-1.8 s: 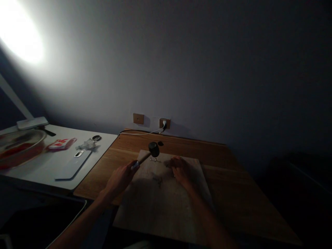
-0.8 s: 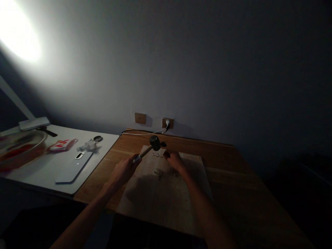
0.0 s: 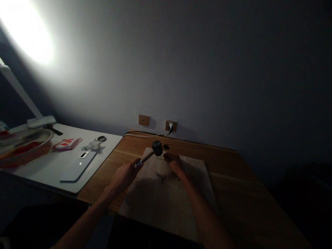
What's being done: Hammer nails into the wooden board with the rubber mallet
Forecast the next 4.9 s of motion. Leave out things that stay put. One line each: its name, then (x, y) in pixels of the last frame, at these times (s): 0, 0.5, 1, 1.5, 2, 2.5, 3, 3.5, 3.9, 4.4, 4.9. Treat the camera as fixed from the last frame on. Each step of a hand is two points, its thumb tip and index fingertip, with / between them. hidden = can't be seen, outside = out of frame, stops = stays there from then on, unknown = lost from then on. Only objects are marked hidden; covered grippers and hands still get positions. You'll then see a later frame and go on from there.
black rubber mallet with wooden handle: (150, 154) (149, 155) (152, 154) (159, 155) (157, 156) (152, 154) (150, 155) (149, 156) (149, 156) (151, 156) (157, 155)
small metal nail: hidden hidden hidden (178, 178) (174, 171) (171, 159) (169, 158) stops
left hand: (141, 165)/(141, 162) (141, 165)/(141, 163) (143, 165)/(142, 163) (151, 165)/(150, 163) (149, 165)/(148, 162) (144, 163)/(143, 161) (142, 165)/(141, 161) (140, 165)/(140, 162) (140, 166)/(140, 163) (142, 166)/(142, 164) (148, 165)/(148, 162)
right hand: (165, 158)/(162, 158) (166, 158)/(162, 157) (165, 161)/(163, 154) (175, 163)/(174, 154) (177, 174)/(173, 172) (174, 161)/(169, 159) (173, 162)/(167, 159) (173, 162)/(167, 157) (172, 161)/(166, 155) (171, 161)/(166, 154) (169, 161)/(168, 153)

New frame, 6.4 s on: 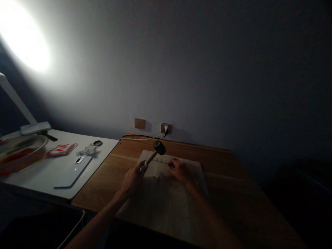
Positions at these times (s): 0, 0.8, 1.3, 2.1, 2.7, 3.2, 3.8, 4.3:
black rubber mallet with wooden handle: (154, 155) (153, 156) (154, 156) (153, 156) (154, 157) (154, 157) (164, 163) (158, 159)
left hand: (146, 166)/(145, 163) (146, 167)/(145, 163) (146, 167)/(145, 163) (146, 166)/(145, 164) (147, 166)/(145, 163) (147, 167)/(146, 164) (157, 171)/(156, 169) (152, 169)/(151, 165)
right hand: (170, 167)/(168, 167) (171, 164)/(169, 162) (171, 164)/(169, 158) (172, 164)/(169, 157) (172, 164)/(168, 159) (172, 164)/(168, 157) (167, 167)/(174, 152) (170, 163)/(172, 154)

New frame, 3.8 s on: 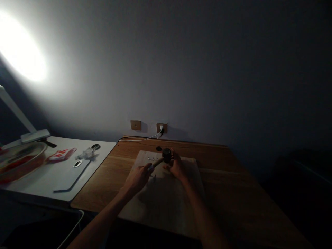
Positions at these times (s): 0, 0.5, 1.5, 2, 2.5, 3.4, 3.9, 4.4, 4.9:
black rubber mallet with wooden handle: (160, 161) (154, 158) (151, 155) (152, 156) (152, 155) (165, 160) (163, 160) (153, 155) (155, 156)
small metal nail: hidden hidden (155, 176) (177, 157) (172, 161) stops
small metal nail: hidden hidden hidden hidden hidden hidden hidden (153, 173) (180, 156)
left hand: (152, 169)/(152, 168) (147, 168)/(147, 165) (144, 166)/(145, 164) (145, 166)/(145, 164) (144, 166)/(144, 164) (157, 168)/(157, 166) (155, 169)/(155, 168) (147, 166)/(147, 163) (148, 166)/(148, 164)
right hand: (164, 166)/(169, 150) (166, 162)/(168, 153) (156, 177)/(154, 178) (178, 158)/(175, 157) (173, 163)/(170, 161) (170, 162)/(175, 151) (170, 162)/(175, 150) (149, 174)/(150, 174) (180, 156)/(177, 154)

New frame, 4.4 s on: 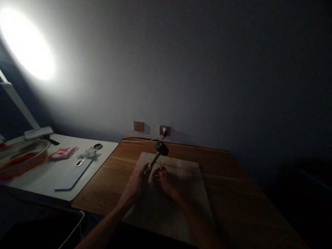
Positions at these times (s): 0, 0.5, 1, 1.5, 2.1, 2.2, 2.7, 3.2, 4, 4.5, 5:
black rubber mallet with wooden handle: (156, 157) (158, 158) (159, 159) (159, 159) (156, 159) (156, 159) (161, 161) (171, 164) (160, 157) (162, 158) (164, 160)
small metal nail: (155, 176) (183, 159) (180, 165) stops
small metal nail: hidden hidden hidden hidden hidden hidden hidden hidden (154, 184) (189, 164) (185, 166)
left hand: (150, 169)/(150, 165) (151, 169)/(151, 166) (151, 169)/(151, 166) (152, 169)/(152, 166) (149, 170)/(149, 167) (149, 170)/(149, 166) (154, 171)/(155, 169) (164, 171)/(164, 171) (155, 167)/(155, 165) (155, 168)/(155, 165) (157, 169)/(156, 165)
right hand: (152, 177)/(152, 177) (183, 160)/(180, 158) (182, 166)/(180, 165) (183, 168)/(179, 166) (179, 166)/(176, 162) (179, 167)/(176, 162) (176, 165)/(178, 159) (174, 165)/(180, 156) (157, 191)/(153, 192) (188, 163)/(186, 163) (185, 167)/(183, 166)

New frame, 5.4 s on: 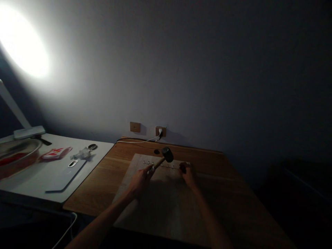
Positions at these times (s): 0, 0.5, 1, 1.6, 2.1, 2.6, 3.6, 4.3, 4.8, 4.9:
black rubber mallet with wooden handle: (161, 161) (173, 164) (172, 166) (141, 156) (129, 161) (152, 186) (156, 188) stops
pale square wooden board: (158, 194) (158, 194) (158, 194) (158, 194) (158, 194) (158, 194) (159, 193) (209, 195) stops
left hand: (154, 170)/(154, 167) (165, 170)/(166, 169) (164, 172)/(165, 170) (134, 166)/(136, 163) (126, 175)/(125, 177) (140, 197)/(141, 193) (128, 188)/(134, 183) (179, 200)/(184, 189) (185, 204)/(192, 195) (186, 204)/(192, 194)
right hand: (180, 169)/(179, 166) (178, 167)/(183, 159) (177, 167)/(184, 156) (179, 166)/(180, 164) (178, 166)/(179, 166) (181, 164)/(181, 165) (195, 200)/(187, 187) (245, 201)/(235, 191) (253, 207)/(252, 204) (252, 207)/(251, 206)

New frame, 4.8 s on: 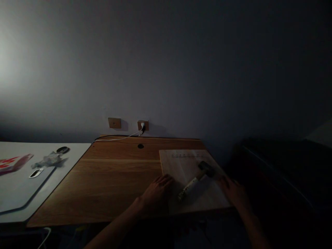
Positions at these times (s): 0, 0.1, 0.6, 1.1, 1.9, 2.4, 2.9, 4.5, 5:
pale square wooden board: (191, 178) (191, 178) (160, 182) (143, 184) (138, 188) stops
left hand: (169, 191)/(175, 181) (170, 190)/(175, 180) (132, 188)/(138, 182) (120, 196)/(123, 182) (125, 161)/(129, 155) (123, 151)/(122, 153) (129, 158)/(126, 158) (126, 148)/(125, 155) (127, 151)/(131, 158)
right hand: (223, 180)/(222, 178) (222, 181)/(221, 180) (191, 187)/(192, 180) (168, 171)/(170, 165) (157, 155)/(155, 156) (152, 158)/(151, 158) (150, 149)/(152, 153) (135, 155)/(138, 159) (125, 156)/(125, 157)

